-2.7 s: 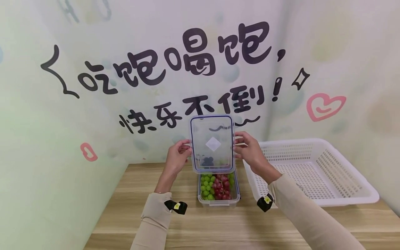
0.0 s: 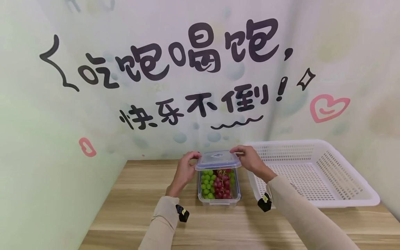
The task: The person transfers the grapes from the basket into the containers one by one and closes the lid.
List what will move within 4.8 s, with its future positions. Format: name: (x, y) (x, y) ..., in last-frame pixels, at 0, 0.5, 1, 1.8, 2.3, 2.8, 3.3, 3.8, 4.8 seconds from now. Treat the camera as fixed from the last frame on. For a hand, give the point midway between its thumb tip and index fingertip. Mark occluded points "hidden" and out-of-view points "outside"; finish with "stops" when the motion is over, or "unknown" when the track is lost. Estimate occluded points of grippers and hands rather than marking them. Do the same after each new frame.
clear plastic lid with blue rim: (217, 160) (217, 166) (217, 170) (217, 171) (218, 172) stops
left hand: (201, 159) (201, 166) (200, 170) (204, 163) (203, 162) (203, 161) (203, 160) (203, 162) (200, 165)
right hand: (235, 156) (230, 156) (230, 160) (230, 161) (231, 162) (231, 163) (231, 163) (231, 165) (236, 169)

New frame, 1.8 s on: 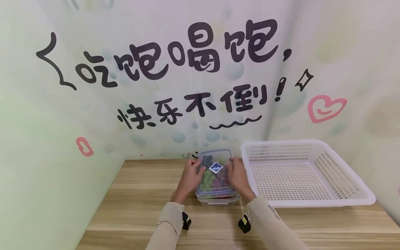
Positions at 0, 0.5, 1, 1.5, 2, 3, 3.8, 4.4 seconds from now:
right hand: (229, 161) (229, 161) (230, 163) (229, 163) (229, 165) (234, 169) (230, 170) unknown

